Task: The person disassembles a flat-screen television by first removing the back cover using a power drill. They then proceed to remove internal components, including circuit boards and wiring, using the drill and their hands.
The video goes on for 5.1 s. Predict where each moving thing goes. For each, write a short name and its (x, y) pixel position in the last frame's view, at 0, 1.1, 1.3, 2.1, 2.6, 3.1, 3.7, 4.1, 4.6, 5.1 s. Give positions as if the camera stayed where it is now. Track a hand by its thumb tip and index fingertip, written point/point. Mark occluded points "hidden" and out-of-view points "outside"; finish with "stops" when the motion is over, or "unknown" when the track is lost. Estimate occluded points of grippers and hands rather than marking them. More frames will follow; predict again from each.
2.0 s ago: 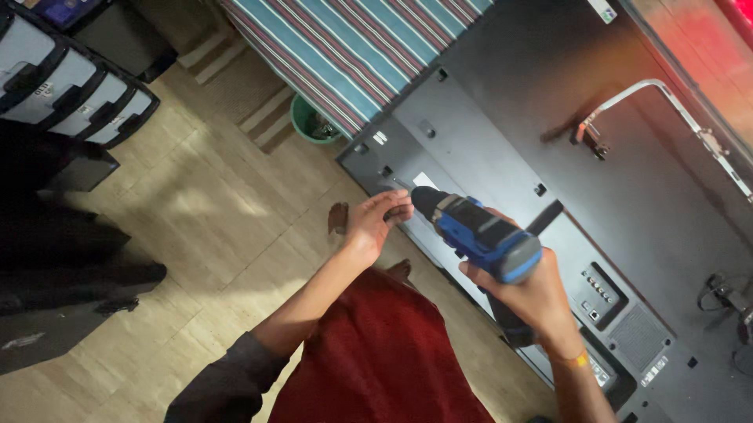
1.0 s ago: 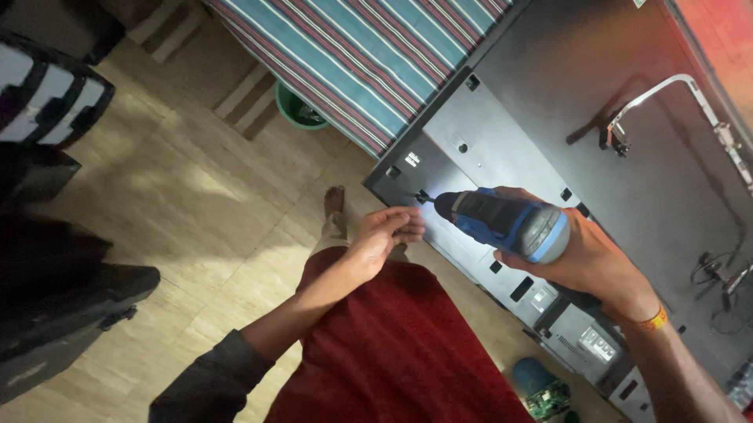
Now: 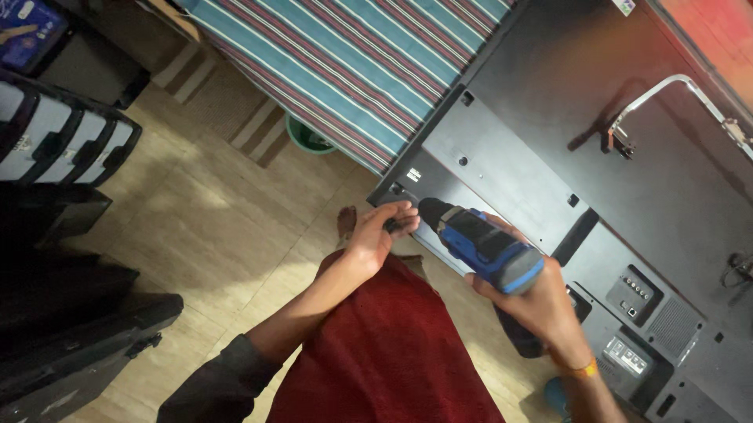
blue and black cordless drill: (485, 249) (478, 258) (474, 233) (510, 212) (538, 167) (475, 116) (464, 106) (474, 50) (482, 46) (533, 126)
bunch of small black screws: (393, 223) (395, 227) (395, 227) (371, 199) (388, 146) (392, 124) (394, 121) (392, 137) (378, 143) (411, 128)
left hand: (392, 205)/(404, 207) (396, 211)/(407, 206) (396, 211)/(407, 207) (369, 178)/(380, 177) (391, 127)/(401, 128) (399, 107)/(407, 110) (400, 107)/(409, 110) (402, 123)/(412, 125) (384, 128)/(393, 132) (425, 109)/(427, 121)
right hand: (468, 282)/(487, 218) (462, 289)/(481, 222) (461, 270)/(464, 199) (493, 252)/(494, 177) (501, 211)/(525, 152) (446, 148)/(461, 144) (436, 144)/(459, 132) (453, 103)/(474, 81) (462, 101)/(477, 87) (486, 165)/(514, 142)

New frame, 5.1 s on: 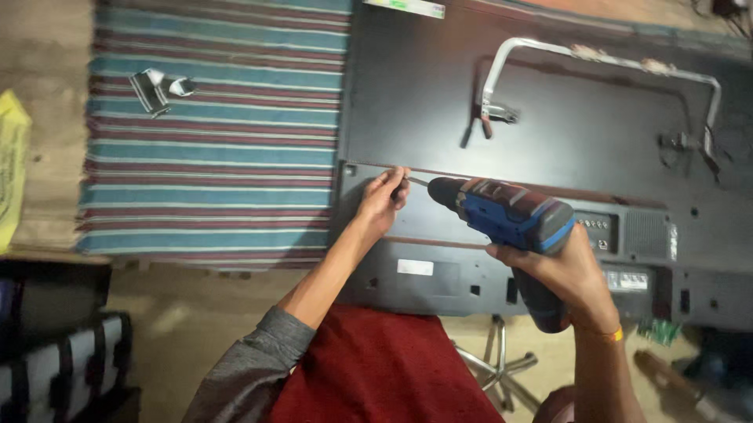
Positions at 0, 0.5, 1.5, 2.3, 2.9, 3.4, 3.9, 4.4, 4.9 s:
blue and black cordless drill: (513, 219) (588, 252) (588, 246) (604, 205) (487, 195) (274, 84) (238, 45) stops
long black plastic TV back cover: (588, 249) (588, 249) (588, 249) (588, 249) (588, 249) (588, 249) (588, 249) (588, 249) (574, 170)
bunch of small black screws: (397, 192) (471, 220) (490, 219) (467, 234) (352, 186) (254, 178) (210, 137) (154, 83) (154, 83)
left hand: (398, 168)/(406, 175) (470, 206)/(478, 209) (490, 207)/(499, 210) (464, 219)/(472, 223) (350, 159)/(360, 166) (266, 167)/(269, 164) (199, 122)/(199, 110) (420, 241)/(430, 178) (460, 228)/(487, 169)
right hand: (490, 253)/(501, 205) (551, 270)/(570, 250) (557, 265)/(573, 248) (583, 241)/(589, 194) (462, 231)/(472, 192) (293, 99)/(255, 51) (310, 103)/(302, 84) (527, 225)/(553, 197) (573, 245)/(579, 199)

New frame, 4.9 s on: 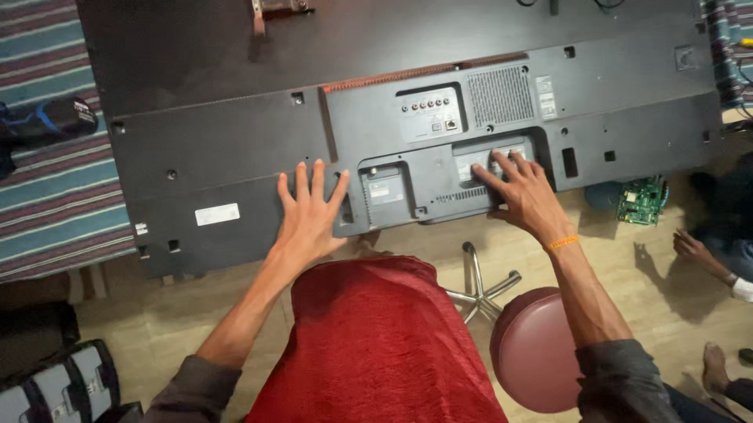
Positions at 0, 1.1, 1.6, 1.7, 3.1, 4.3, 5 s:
blue and black cordless drill: (26, 129) (26, 129) (26, 129) (26, 129) (24, 145) (505, 118) (494, 81)
long black plastic TV back cover: (414, 153) (420, 158) (428, 151) (426, 150) (354, 146) stops
left hand: (346, 239)/(345, 170) (315, 245)/(329, 180) (334, 243)/(335, 177) (336, 245)/(337, 177) (240, 162)/(218, 150) (391, 124)/(383, 114) (410, 110)/(393, 94)
right hand: (493, 215)/(477, 165) (498, 210)/(498, 206) (513, 174)/(533, 151) (517, 155)/(538, 129) (116, 152)/(77, 128) (493, 158)/(520, 109) (490, 121)/(498, 80)

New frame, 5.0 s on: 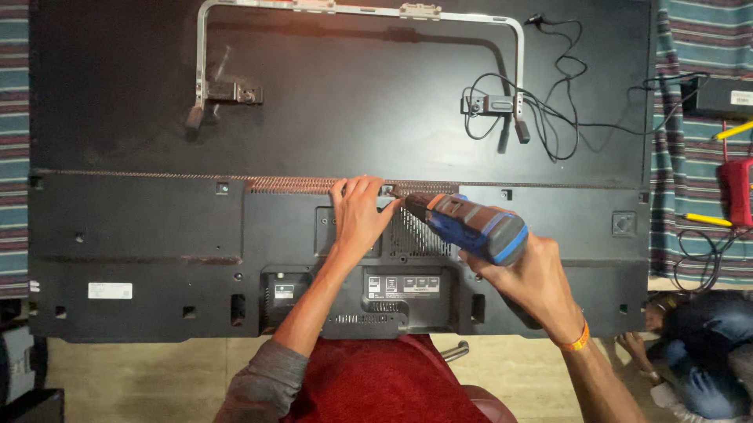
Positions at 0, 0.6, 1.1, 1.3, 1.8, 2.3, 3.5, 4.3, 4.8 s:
blue and black cordless drill: (476, 228) (446, 215) (439, 151) (439, 173) (433, 226) (347, 266) (56, 149) (32, 158) (32, 158)
long black plastic TV back cover: (347, 258) (347, 258) (347, 258) (347, 258) (347, 258) (347, 258) (347, 258) (463, 236) (416, 173)
left hand: (398, 202)/(383, 183) (406, 194)/(390, 176) (413, 194)/(396, 172) (412, 196)/(397, 167) (341, 172)/(345, 162) (94, 225)/(87, 218) (146, 195)/(106, 182) (282, 333)/(321, 260) (195, 220)/(184, 181)
right hand: (469, 258)/(485, 213) (458, 248)/(470, 196) (455, 189)/(466, 166) (457, 205)/(454, 161) (463, 239)/(463, 168) (392, 269)/(392, 226) (350, 320)/(364, 284) (519, 282)/(515, 240) (555, 157)/(552, 137)

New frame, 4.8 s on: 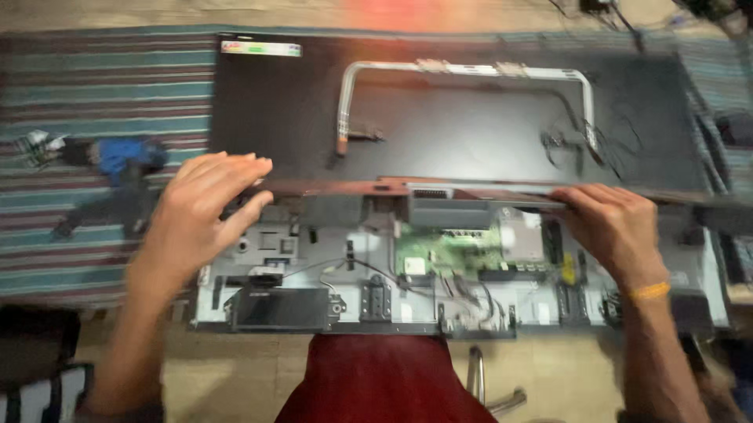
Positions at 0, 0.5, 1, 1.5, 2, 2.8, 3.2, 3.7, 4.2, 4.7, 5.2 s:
long black plastic TV back cover: (453, 200) outside outside outside outside outside hidden hidden hidden hidden hidden
left hand: (266, 213)/(266, 179) (232, 235)/(214, 217) (262, 235)/(232, 213) (277, 238)/(262, 228) (279, 250)/(261, 233) (235, 218)/(212, 195) (276, 232)/(258, 207) (341, 264)/(331, 228) (336, 285)/(321, 253) (302, 316)/(288, 297) (324, 229)/(319, 231)
right hand: (557, 213)/(555, 196) outside outside outside outside (268, 178)/(263, 172) (410, 308)/(411, 298) (436, 334)/(436, 324) (419, 338)/(419, 327) (371, 323)/(370, 310) (331, 238)/(331, 231)

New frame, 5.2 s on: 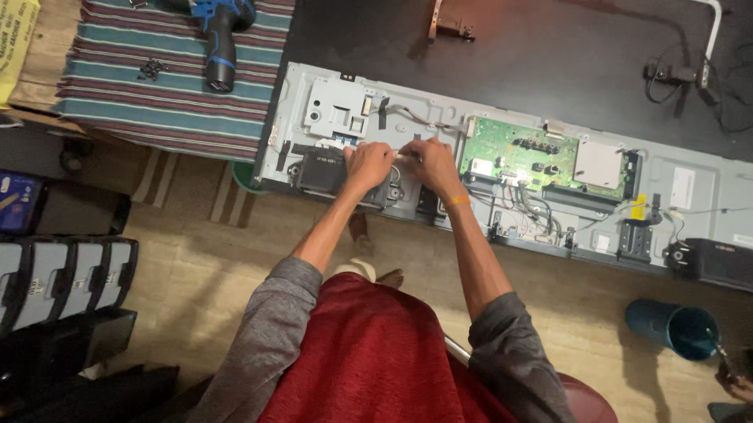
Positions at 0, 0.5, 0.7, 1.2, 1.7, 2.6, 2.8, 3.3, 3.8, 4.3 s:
black TV speaker box: (718, 261) (718, 261) (718, 261) (718, 261) (718, 261) (718, 261) (718, 261) (689, 274) (641, 259) (432, 361)
left hand: (396, 152)/(390, 155) (398, 147)/(387, 156) (394, 144)/(386, 155) (410, 161)/(403, 157) (555, 237)/(552, 230) (623, 236)/(626, 232) (627, 233)/(630, 228) (608, 233)/(606, 221) (542, 265)/(546, 248) (389, 367)/(407, 323)
right hand: (404, 160)/(404, 152) (404, 158)/(409, 152) (411, 149)/(413, 142) (455, 159)/(454, 153) (589, 253)/(592, 246) (640, 244)/(650, 245) (649, 243)/(660, 239) (674, 301)/(678, 248) (613, 269)/(631, 210) (408, 314)/(393, 266)

